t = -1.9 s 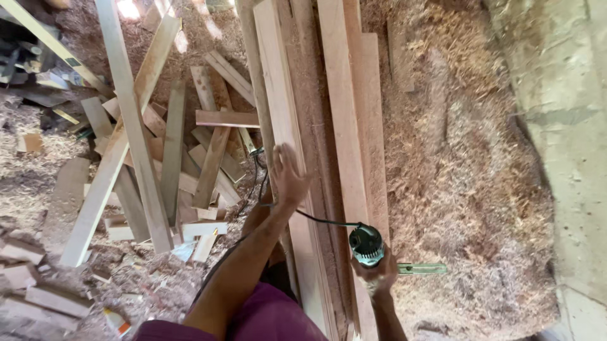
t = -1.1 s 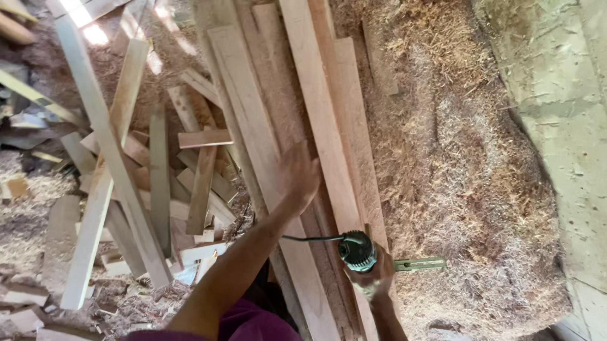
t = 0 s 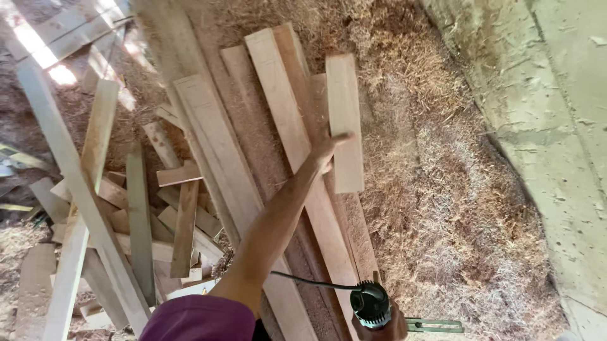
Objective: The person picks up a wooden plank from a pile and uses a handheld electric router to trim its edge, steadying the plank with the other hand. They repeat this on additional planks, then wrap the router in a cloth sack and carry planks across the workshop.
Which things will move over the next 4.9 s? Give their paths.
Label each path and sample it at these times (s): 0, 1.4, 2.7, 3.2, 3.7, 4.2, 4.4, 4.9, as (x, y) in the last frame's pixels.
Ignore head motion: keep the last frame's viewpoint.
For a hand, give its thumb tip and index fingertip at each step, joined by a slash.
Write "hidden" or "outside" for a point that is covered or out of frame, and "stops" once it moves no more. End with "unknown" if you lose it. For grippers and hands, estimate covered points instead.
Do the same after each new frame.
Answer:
teal electric trim router: (372, 306) (375, 316) (324, 240) (310, 189) (296, 150) (285, 153) (291, 159) (303, 196)
short wooden plank: (344, 123) (260, 223) (254, 224) (254, 216) (261, 214) (261, 207) (261, 205) (262, 201)
left hand: (361, 129)/(346, 110) (254, 245)/(291, 228) (263, 177)/(217, 150) (236, 182)/(222, 168) (238, 182)/(227, 169) (234, 171)/(223, 158) (232, 168)/(220, 154) (230, 162)/(216, 148)
right hand: (358, 309)/(384, 292) (357, 326)/(361, 308) (319, 261)/(317, 243) (319, 178)/(295, 171) (265, 165)/(266, 151) (262, 165)/(281, 145) (266, 174)/(288, 155) (277, 203)/(300, 189)

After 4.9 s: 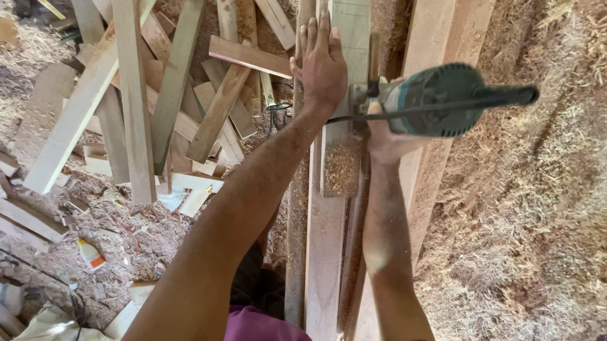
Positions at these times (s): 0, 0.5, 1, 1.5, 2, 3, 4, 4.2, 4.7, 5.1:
teal electric trim router: (425, 102) (413, 160) (411, 180) (420, 100) (429, 13) (421, 80) (410, 147) (415, 91) outside (458, 137)
short wooden plank: (346, 99) (346, 101) (346, 100) (345, 99) (344, 101) (344, 105) (344, 109) (344, 112) (342, 113) (343, 93)
left hand: (338, 23)/outside (337, 21)/outside (337, 25)/(325, 4) (337, 29)/(324, 7) (334, 28)/(322, 7) (335, 38)/(323, 19) (335, 45)/(323, 24) (335, 47)/(323, 26) (336, 37)/(322, 16) (410, 114)/(423, 98)
right hand: (381, 100)/(429, 90) (375, 150)/(403, 138) (371, 166)/(407, 151) (379, 98)/(424, 85) (380, 23)/(427, 8) (381, 80)/(415, 61) (367, 138)/(402, 116) (371, 84)/(398, 67) outside (436, 143)/(471, 117)

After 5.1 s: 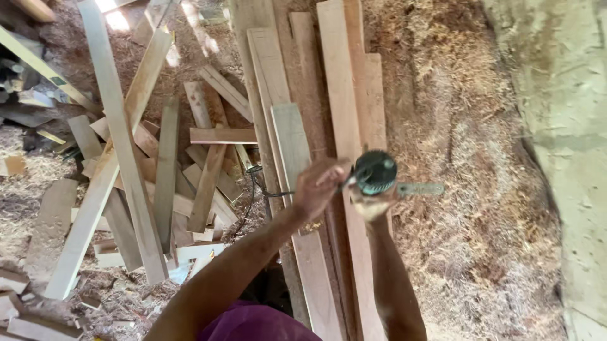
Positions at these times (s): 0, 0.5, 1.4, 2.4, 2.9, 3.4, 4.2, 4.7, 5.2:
teal electric trim router: (374, 176) (384, 278) (378, 301) (377, 312) (377, 315) (376, 315) (383, 297) (360, 284) (357, 288)
long pencil-marked wooden plank: (305, 232) (305, 232) (305, 232) (305, 232) (307, 229) (289, 224) (305, 204) (309, 198) (309, 193)
short wooden plank: (296, 163) (296, 163) (280, 164) (295, 179) (357, 158) stops
left hand: (342, 168)/(346, 157) (359, 277)/(369, 273) (294, 190)/(275, 161) (318, 208)/(283, 182) (325, 199)/(282, 171) (302, 205)/(266, 175) (317, 205)/(285, 172) (299, 235)/(293, 200) (291, 237)/(292, 205)
right hand: (361, 184)/(378, 162) (367, 277)/(378, 274) (369, 301)/(383, 298) (367, 317)/(380, 313) (367, 322)/(386, 313) (365, 323)/(385, 311) (368, 299)/(391, 290) (351, 294)/(368, 276) (340, 299)/(353, 266)

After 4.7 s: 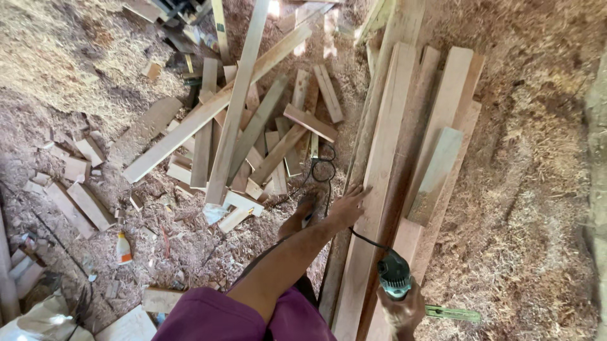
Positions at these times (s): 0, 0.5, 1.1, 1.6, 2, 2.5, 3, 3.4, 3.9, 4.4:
teal electric trim router: (396, 278) (391, 281) (375, 252) (336, 233) (293, 232) (211, 202) (182, 179) (171, 186) hidden hidden
long pencil-marked wooden plank: (375, 194) (375, 190) (376, 160) (376, 160) (376, 160) (376, 160) hidden hidden hidden hidden
left hand: (367, 210)/(376, 180) (364, 206)/(375, 182) (305, 189)/(308, 192) (275, 210)/(273, 209) (221, 230)/(222, 224) (182, 241)/(185, 238) (137, 254)/(139, 252) (113, 251)/(121, 253) (55, 292)/(67, 290) outside
right hand: (383, 284)/(406, 275) (373, 283)/(394, 261) (370, 272)/(385, 241) (348, 253)/(344, 218) (308, 242)/(300, 219) (217, 216)/(206, 197) (182, 181)/(176, 173) (163, 201)/(173, 195) (99, 230)/(109, 226) outside

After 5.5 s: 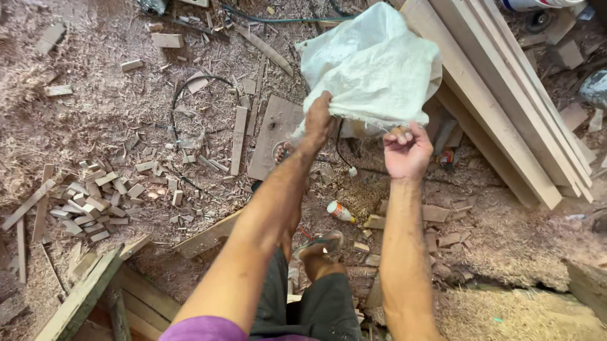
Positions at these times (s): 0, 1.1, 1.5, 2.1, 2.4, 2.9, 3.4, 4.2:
white woven sack: (372, 74) (374, 81) (385, 64) (382, 76) (372, 95) (371, 128) (326, 116) (331, 127)
teal circular saw: hidden hidden hidden hidden hidden (455, 137) (368, 142) (358, 173)
left hand: (347, 89)/(343, 86) (438, 97)/(438, 80) (444, 36)/(454, 29) (423, 73)/(422, 72) (464, 90)/(458, 94) (447, 104)/(443, 83) (413, 135)/(401, 121) (391, 146)/(382, 129)
right hand: (419, 88)/(419, 95) (398, 50)/(403, 37) outside (417, 21)/(415, 27) (395, 128)/(395, 133) (425, 159)/(415, 173) (354, 146)/(354, 145) (379, 208)/(381, 201)

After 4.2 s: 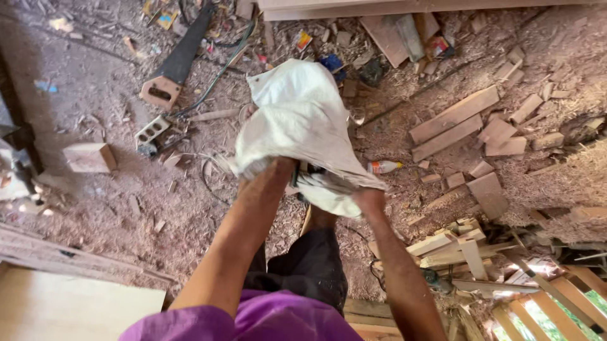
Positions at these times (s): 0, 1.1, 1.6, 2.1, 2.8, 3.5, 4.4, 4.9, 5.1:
white woven sack: (299, 128) (293, 108) (281, 105) (379, 83) stops
teal circular saw: (308, 175) (303, 159) (291, 187) (335, 212) outside outside outside outside outside
left hand: (316, 136)/(303, 126) (297, 170)/(288, 160) (265, 241)/(267, 218) (278, 218)/(295, 202) outside/(431, 337) outside outside outside outside
right hand: (353, 182)/(355, 172) (333, 126)/(329, 118) (344, 196)/(339, 167) (366, 242)/(367, 235) outside outside outside outside outside

